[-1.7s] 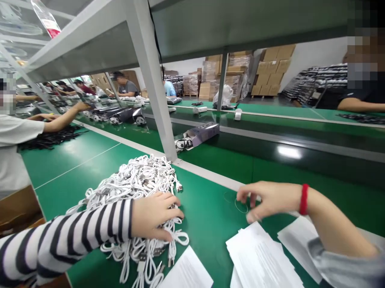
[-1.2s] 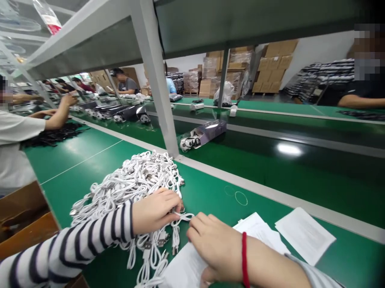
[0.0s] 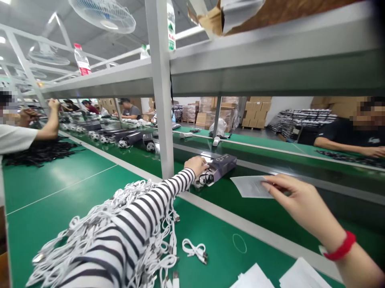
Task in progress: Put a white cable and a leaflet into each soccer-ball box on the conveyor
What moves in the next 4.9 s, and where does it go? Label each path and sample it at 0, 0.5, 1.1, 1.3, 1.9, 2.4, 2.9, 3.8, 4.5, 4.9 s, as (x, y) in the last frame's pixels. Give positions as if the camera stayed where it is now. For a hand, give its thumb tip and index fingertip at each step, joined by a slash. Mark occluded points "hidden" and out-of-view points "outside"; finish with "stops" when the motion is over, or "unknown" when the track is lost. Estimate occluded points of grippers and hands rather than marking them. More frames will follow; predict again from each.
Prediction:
dark soccer-ball box: (219, 168) (221, 165) (226, 175) (229, 173) (244, 173) (254, 177) (263, 180) (289, 191) stops
white paper leaflet: (251, 186) (236, 180) (227, 176) hidden hidden hidden hidden hidden hidden hidden
white paper leaflet: hidden hidden hidden hidden hidden hidden hidden hidden (236, 245) (223, 198)
coiled white cable: (195, 250) (195, 250) (195, 250) (195, 250) (195, 250) (195, 250) (195, 250) (244, 274) (226, 225) (209, 193)
left hand: (207, 168)/(205, 166) (200, 158)/(201, 160) (212, 194)/(211, 196) (218, 188)/(224, 189) (230, 192)/(238, 180) (229, 193)/(236, 185) (246, 209)/(244, 206) outside/(243, 274) (229, 233)/(231, 229) (213, 192)/(214, 194)
right hand: (264, 186)/(259, 183) (212, 174)/(209, 175) (237, 167)/(237, 166) unknown

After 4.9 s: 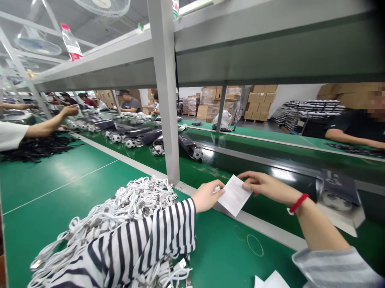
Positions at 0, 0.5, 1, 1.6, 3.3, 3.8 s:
dark soccer-ball box: (189, 147) (189, 147) (189, 147) (189, 147) (189, 147) (218, 154)
dark soccer-ball box: (158, 146) (158, 146) (158, 146) hidden (192, 146) (196, 149)
white paper leaflet: (234, 195) (245, 201) (244, 202) (241, 193) (239, 160) hidden
coiled white cable: (217, 190) hidden hidden (235, 227) hidden hidden
left hand: (223, 190)/(223, 191) (234, 277)/(236, 269) outside (247, 243)/(243, 233) (203, 147)/(203, 140) (202, 155)/(200, 153)
right hand: (241, 184)/(236, 180) (250, 197)/(251, 197) (249, 198)/(251, 198) (247, 188)/(248, 191) (249, 164)/(244, 164) (268, 176)/(246, 159)

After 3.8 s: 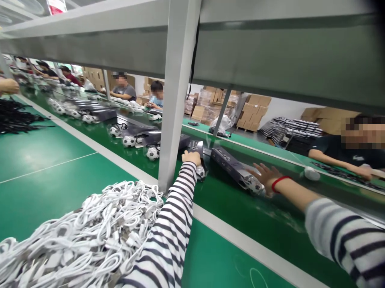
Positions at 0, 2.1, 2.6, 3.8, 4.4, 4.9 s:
dark soccer-ball box: (233, 169) (311, 204) stops
dark soccer-ball box: (196, 154) (250, 187) (250, 187) (250, 187) (250, 187) (289, 195)
dark soccer-ball box: hidden (205, 166) (205, 166) (205, 166) (232, 166) (244, 167)
white paper leaflet: hidden outside outside (252, 231) (321, 206) hidden
white paper leaflet: hidden hidden hidden (270, 220) (255, 165) (242, 183)
left hand: (200, 161)/(198, 158) outside (219, 199)/(222, 198) (272, 219)/(264, 203) (242, 168)/(259, 164) (244, 193)/(251, 181)
right hand: (268, 192)/(245, 171) outside/(284, 278) outside (275, 228)/(269, 221) (335, 218)/(324, 209) (299, 208)/(294, 201)

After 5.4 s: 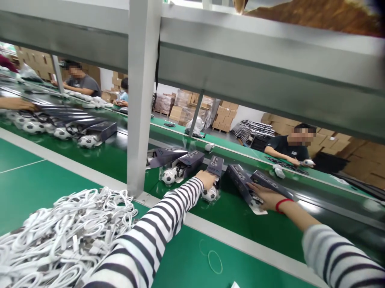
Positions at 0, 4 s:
dark soccer-ball box: (213, 172) (278, 195)
dark soccer-ball box: (188, 166) (251, 184)
dark soccer-ball box: (165, 158) (227, 175)

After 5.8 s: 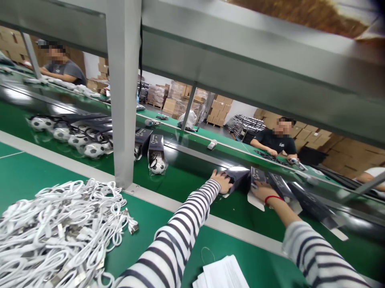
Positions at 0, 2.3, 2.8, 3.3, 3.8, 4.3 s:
dark soccer-ball box: (236, 178) (289, 204) stops
dark soccer-ball box: (156, 152) (156, 152) (156, 152) (206, 172) (215, 173) (215, 173)
dark soccer-ball box: (141, 142) (141, 142) (141, 142) (141, 142) (187, 159) (196, 167)
white paper leaflet: hidden (228, 285) (245, 262) (252, 270) (233, 217) (222, 209)

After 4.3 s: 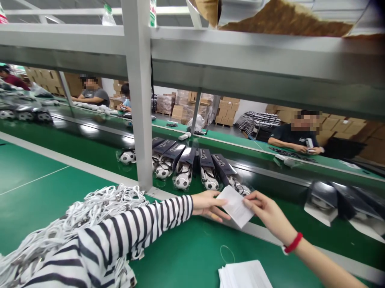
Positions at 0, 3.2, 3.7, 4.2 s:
dark soccer-ball box: (208, 168) (251, 176) (257, 178) (268, 182)
white paper leaflet: hidden (247, 274) (247, 274) (251, 284)
left hand: (230, 197)/(232, 202) (176, 267)/(175, 275) (242, 192)/(244, 185) (261, 194)/(258, 192)
right hand: (245, 199)/(246, 203) (271, 202)/(255, 176) (268, 189)/(256, 171) outside/(251, 258)

